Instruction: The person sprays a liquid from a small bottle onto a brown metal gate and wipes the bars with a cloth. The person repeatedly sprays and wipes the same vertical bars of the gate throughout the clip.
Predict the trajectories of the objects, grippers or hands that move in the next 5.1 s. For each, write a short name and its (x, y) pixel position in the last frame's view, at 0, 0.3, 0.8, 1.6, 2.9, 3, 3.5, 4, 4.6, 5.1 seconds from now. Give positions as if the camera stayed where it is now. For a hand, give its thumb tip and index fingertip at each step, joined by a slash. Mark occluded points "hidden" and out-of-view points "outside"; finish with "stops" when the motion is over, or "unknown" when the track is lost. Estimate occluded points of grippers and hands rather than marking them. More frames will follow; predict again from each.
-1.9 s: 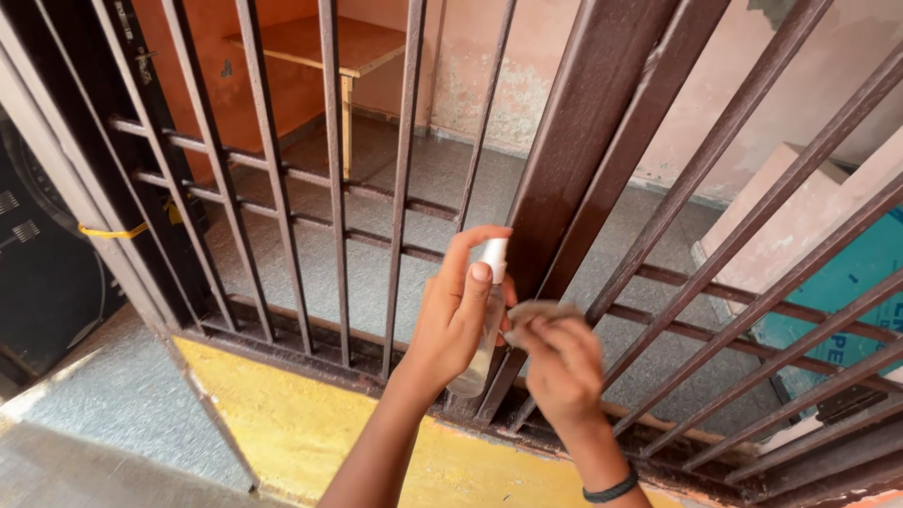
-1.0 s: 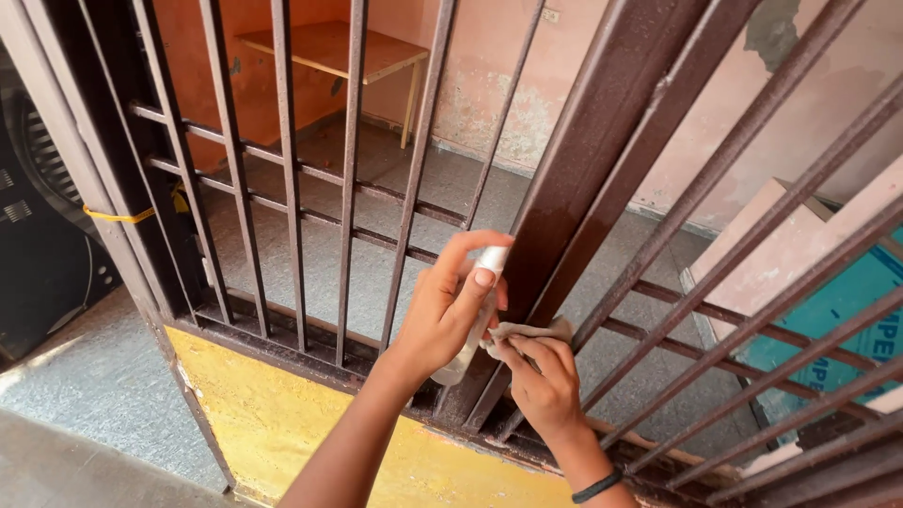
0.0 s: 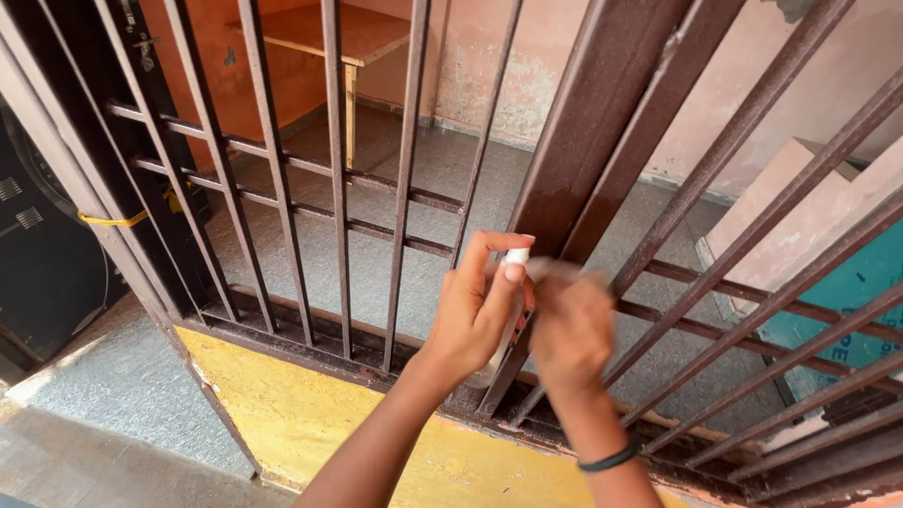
small clear spray bottle: (505, 320) (506, 322) (481, 330) (466, 322) (490, 332) (495, 346) (515, 333) (498, 327) (504, 328) (494, 339)
beige cloth: (564, 275) (584, 227) (569, 249) (555, 301) (601, 210) (601, 201) (603, 212) (581, 286) (582, 293) (565, 310)
left hand: (519, 262)/(529, 242) (511, 270)/(531, 245) (484, 287)/(504, 260) (473, 268)/(491, 241) (494, 283)/(515, 254) (503, 297)/(523, 272) (535, 292)/(545, 261) (527, 291)/(533, 264) (528, 295)/(536, 251) (520, 306)/(525, 273)
right hand: (539, 295)/(536, 291) (581, 255)/(574, 247) (572, 270)/(571, 265) (492, 311)/(500, 317) (601, 237)/(587, 219) (610, 234)/(598, 206) (599, 244)/(590, 217) (552, 315)/(546, 293) (541, 312)/(541, 300) (533, 322)/(526, 310)

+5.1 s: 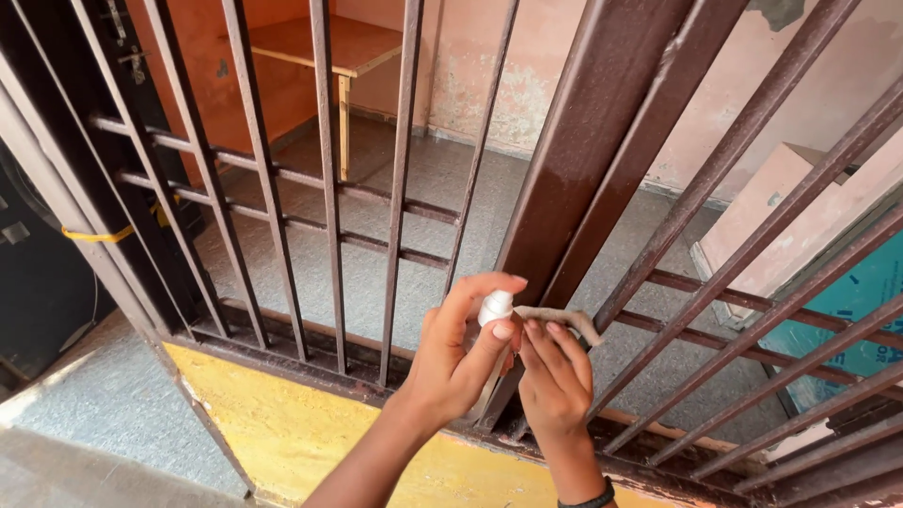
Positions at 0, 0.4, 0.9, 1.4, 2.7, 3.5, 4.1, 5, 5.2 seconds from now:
small clear spray bottle: (488, 356) (488, 358) (466, 344) (481, 367) (485, 380) (480, 392) (418, 360) (432, 351) (423, 355)
beige cloth: (560, 320) (559, 270) (574, 329) (566, 370) (577, 436) (564, 415) (542, 278) (510, 240) (549, 195)
left hand: (514, 321)/(518, 286) (507, 325)/(521, 284) (518, 327)/(498, 263) (542, 370)/(532, 295) (536, 386)/(536, 308) (543, 398)/(536, 318) (478, 350)/(450, 279) (490, 345)/(461, 273) (481, 346)/(450, 274)
right hand: (528, 333)/(521, 322) (540, 295)/(533, 277) (600, 340)/(596, 302) (625, 348)/(604, 322) (592, 429)/(589, 419) (563, 410)/(534, 353) (526, 297)/(518, 263) (491, 275)/(471, 255) (515, 242)/(489, 223)

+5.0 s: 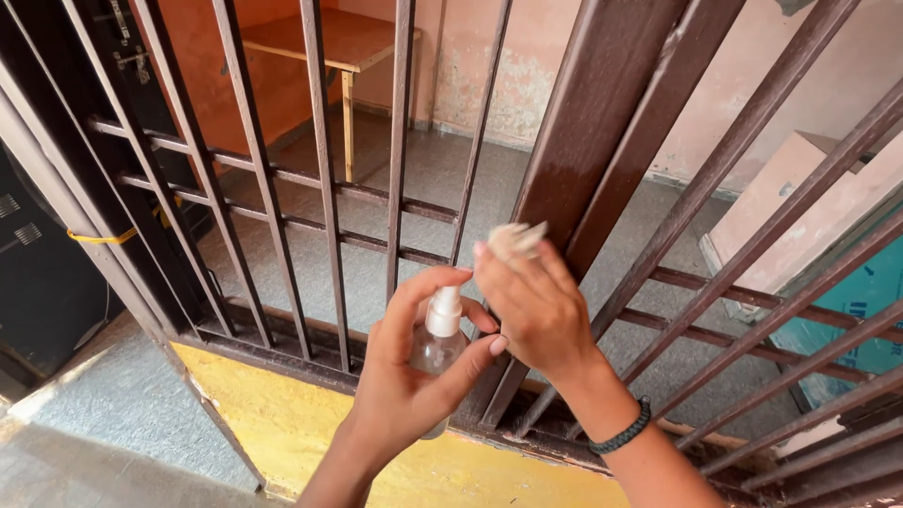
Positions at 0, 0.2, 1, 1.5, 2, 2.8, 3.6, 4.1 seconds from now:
small clear spray bottle: (437, 356) (429, 360) (426, 375) (459, 378) (497, 347) (502, 340) (444, 353) (415, 365)
beige cloth: (516, 243) (556, 198) (572, 221) (596, 219) (595, 258) (572, 298) (530, 290) (589, 255)
left hand: (496, 349)/(467, 277) (487, 350)/(456, 277) (488, 367)/(453, 295) (519, 370)/(494, 298) (563, 355)/(536, 278) (568, 344)/(535, 276) (502, 353)/(477, 289) (472, 356)/(449, 297)
right hand: (498, 278)/(477, 258) (521, 245)/(496, 226) (566, 273)/(526, 260) (594, 262)/(553, 236) (589, 293)/(602, 247) (546, 328)/(562, 295) (518, 314)/(492, 295) (572, 284)/(571, 240)

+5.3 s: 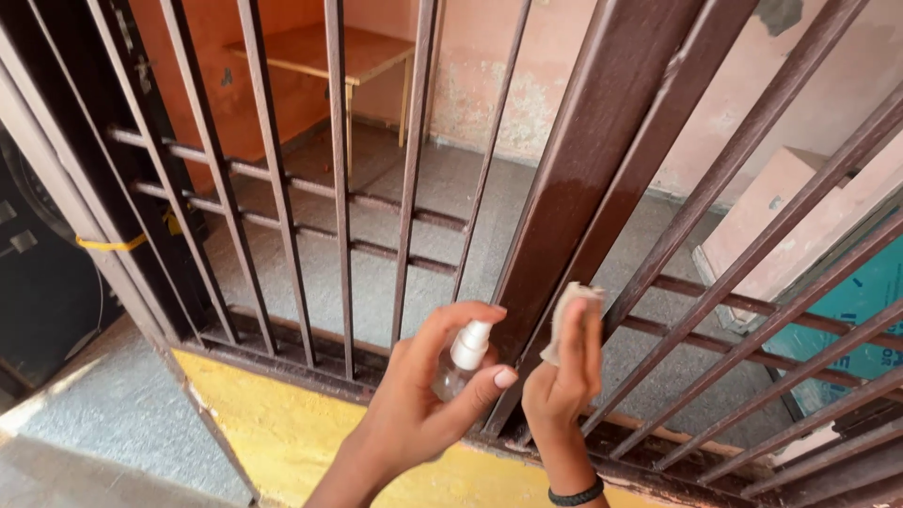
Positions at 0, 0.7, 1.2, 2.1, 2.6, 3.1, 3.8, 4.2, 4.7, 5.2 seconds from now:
small clear spray bottle: (457, 377) (501, 373) (481, 366) (503, 315) (494, 335) (473, 345) (456, 363) (450, 361) (447, 359) (446, 372)
beige cloth: (571, 310) (599, 266) (579, 292) (615, 243) (587, 297) (591, 299) (549, 361) (547, 375) (572, 331) (598, 248)
left hand: (511, 373)/(499, 311) (541, 389)/(522, 282) (512, 370)/(504, 273) (569, 339)/(535, 240) (552, 361)/(526, 265) (529, 360)/(503, 274) (511, 366)/(490, 283) (503, 368)/(485, 287) (497, 370)/(478, 288) (491, 380)/(476, 302)
right hand: (571, 331)/(583, 286) (588, 302)/(601, 255) (577, 318)/(580, 277) (604, 276)/(612, 233) (574, 320)/(579, 286) (566, 335)/(555, 309) (543, 382)/(534, 360) (554, 387)/(548, 361) (561, 360)/(557, 335) (588, 288)/(588, 258)

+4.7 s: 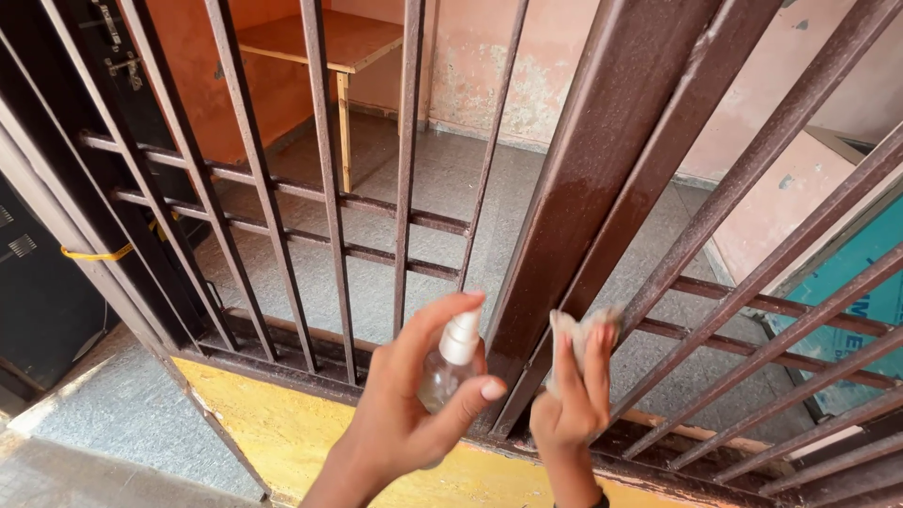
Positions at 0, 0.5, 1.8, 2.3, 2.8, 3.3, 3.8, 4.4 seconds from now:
small clear spray bottle: (447, 377) (447, 389) (449, 383) (460, 399) (462, 407) (470, 407) (489, 418) (487, 400)
beige cloth: (580, 333) (605, 248) (559, 246) (591, 199) (613, 231) (594, 288) (600, 300) (612, 278)
left hand: (501, 386)/(478, 299) (495, 395)/(477, 312) (499, 397)/(480, 309) (516, 414)/(496, 320) (521, 422)/(497, 324) (527, 425)/(502, 326) (546, 438)/(525, 341) (541, 419)/(519, 326)
right hand: (569, 363)/(563, 337) (596, 291)/(595, 259) (539, 278)/(519, 252) (548, 248)/(524, 219) (596, 262)/(587, 224) (603, 320)/(611, 266) (603, 328)/(606, 280) (603, 318)/(594, 285)

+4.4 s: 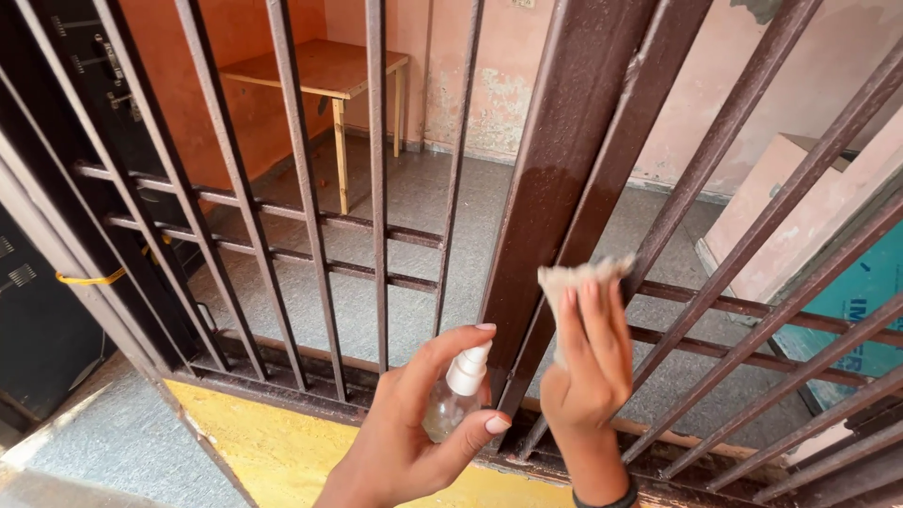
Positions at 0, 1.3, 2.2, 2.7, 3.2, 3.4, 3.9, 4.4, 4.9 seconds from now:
small clear spray bottle: (454, 404) (430, 390) (439, 366) (490, 292) (478, 309) (449, 344) (435, 365) (460, 390) (463, 410)
beige cloth: (581, 282) (533, 260) (545, 306) (563, 301) (569, 241) (538, 252) (571, 279) (588, 254) (613, 244)
left hand: (507, 421)/(486, 330) (480, 407)/(454, 319) (483, 372)/(469, 296) (547, 297)/(521, 203) (520, 302)/(496, 234) (498, 343)/(473, 266) (480, 356)/(463, 290) (505, 397)/(496, 322) (507, 416)/(500, 342)
right hand: (574, 321)/(563, 290) (512, 295)/(497, 265) (518, 335)/(514, 298) (533, 337)/(523, 298) (526, 288)/(526, 243) (511, 289)/(506, 244) (564, 308)/(582, 260) (573, 305)/(563, 264) (613, 281)/(633, 223)

